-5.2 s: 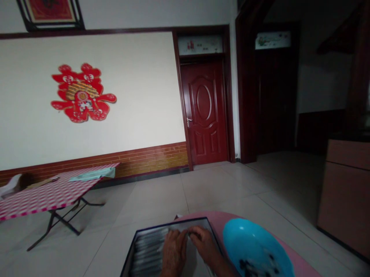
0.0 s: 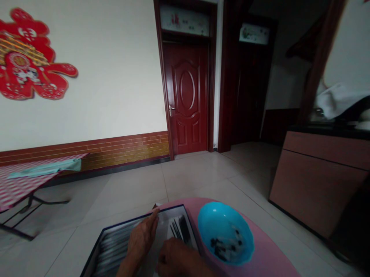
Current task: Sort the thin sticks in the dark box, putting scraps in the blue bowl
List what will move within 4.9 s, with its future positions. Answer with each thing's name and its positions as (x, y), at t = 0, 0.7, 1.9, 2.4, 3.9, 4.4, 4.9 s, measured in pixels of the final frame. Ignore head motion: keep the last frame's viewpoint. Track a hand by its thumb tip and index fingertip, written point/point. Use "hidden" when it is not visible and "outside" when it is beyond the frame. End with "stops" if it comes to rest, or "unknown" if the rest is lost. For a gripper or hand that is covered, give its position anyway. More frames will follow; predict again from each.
small clear pen cap: hidden hidden hidden (219, 234) (162, 213) (160, 215) (157, 216)
left hand: (155, 219)/(158, 209) (156, 222)/(161, 212) (153, 226)/(159, 219) (154, 225)/(158, 218) (155, 225)/(161, 215) (155, 225)/(161, 221) (154, 222)/(157, 227)

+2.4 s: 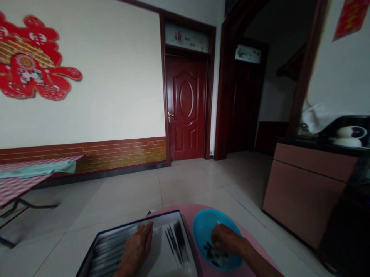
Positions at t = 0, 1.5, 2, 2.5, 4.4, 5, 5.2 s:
translucent pen: (146, 230) (154, 224) (153, 226) (152, 224) (151, 228) (140, 229) (121, 258)
small clear pen cap: (214, 242) (160, 218) (157, 220) (154, 220) hidden hidden hidden
left hand: (151, 231)/(155, 224) (152, 230)/(159, 221) (152, 230)/(158, 226) (151, 227)/(154, 232) (148, 236)/(153, 235) (138, 234)/(142, 232) (118, 267)/(122, 269)
right hand: (222, 247)/(217, 249) (162, 215)/(162, 215) (159, 216)/(160, 216) (155, 218)/(155, 213) (154, 224)/(157, 229) (160, 212)/(159, 213) (158, 215)/(156, 218)

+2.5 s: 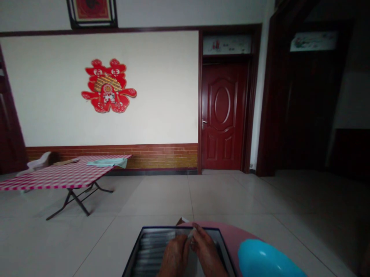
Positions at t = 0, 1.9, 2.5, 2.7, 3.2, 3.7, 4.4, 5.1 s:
translucent pen: (189, 235) (188, 240) (177, 236) (160, 261) outside outside hidden hidden
translucent pen: hidden hidden hidden hidden hidden hidden (188, 260) (186, 231)
left hand: (188, 239)/(190, 245) (183, 246)/(188, 247) (175, 241)/(179, 240) (158, 270)/(161, 273) outside outside (187, 261)/(187, 272) (188, 233)/(191, 238)
right hand: (194, 230)/(192, 224) (192, 236)/(194, 243) (198, 226)/(196, 225) (196, 227)/(192, 230) (193, 232)/(188, 238) outside outside (208, 252)/(204, 256)

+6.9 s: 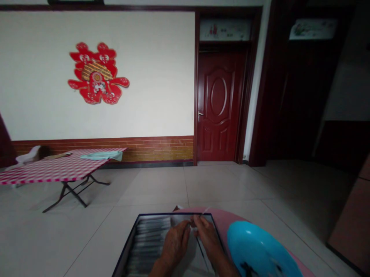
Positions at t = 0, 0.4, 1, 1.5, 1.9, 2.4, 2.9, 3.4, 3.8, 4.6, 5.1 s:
thin pen refill: (202, 215) (192, 219) hidden hidden hidden hidden hidden hidden hidden hidden hidden
small dark pen tip: hidden hidden hidden hidden hidden (241, 257) (194, 221) (191, 225) (191, 225) (190, 225) hidden
left hand: (189, 229)/(194, 222) (187, 225)/(194, 228) (188, 228)/(191, 223) (186, 227)/(189, 217) (187, 228)/(190, 220) (187, 229)/(191, 222) (187, 228)/(191, 222) (187, 229)/(191, 223) (187, 230)/(191, 224) (185, 228)/(188, 231) (184, 226)/(188, 225)
right hand: (195, 215)/(190, 220) (200, 212)/(196, 208) (195, 216)/(192, 216) (194, 218)/(189, 219) (237, 238)/(232, 237) (244, 262)/(241, 262) (193, 217)/(191, 218) (193, 221)/(191, 219) (191, 222)/(190, 221) (191, 225)/(189, 221) (191, 222)/(188, 228)

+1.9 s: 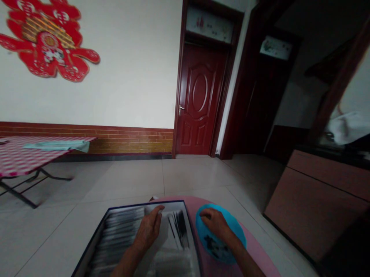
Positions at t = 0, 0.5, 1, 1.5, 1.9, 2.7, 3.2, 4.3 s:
small dark pen tip: hidden (205, 232) (168, 208) (164, 211) (164, 212) (164, 212) hidden hidden
left hand: (161, 214)/(164, 207) (161, 215)/(165, 209) (161, 215)/(165, 209) (161, 216)/(165, 210) (161, 217)/(165, 211) (159, 215)/(161, 217) (158, 213)/(162, 212) (158, 216)/(162, 218)
right hand: (203, 217)/(199, 217) (208, 235)/(205, 235) (167, 204)/(166, 205) (166, 207)/(165, 207) (165, 209)/(164, 208) (165, 212)/(163, 209) (165, 208)/(162, 214) unknown

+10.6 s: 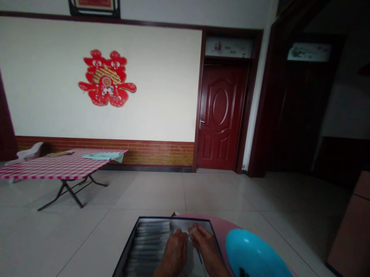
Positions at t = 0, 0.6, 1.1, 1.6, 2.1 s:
translucent pen: (186, 235) (188, 233) (159, 241) (154, 261) (154, 262)
left hand: (183, 239)/(188, 237) (187, 238)/(192, 238) (155, 245)/(160, 248) (144, 275)/outside (147, 271)/(152, 275)
right hand: (192, 229)/(191, 226) (195, 226)/(194, 225) (196, 223)/(192, 226) (190, 232)/(186, 232) (190, 272)/(183, 271)

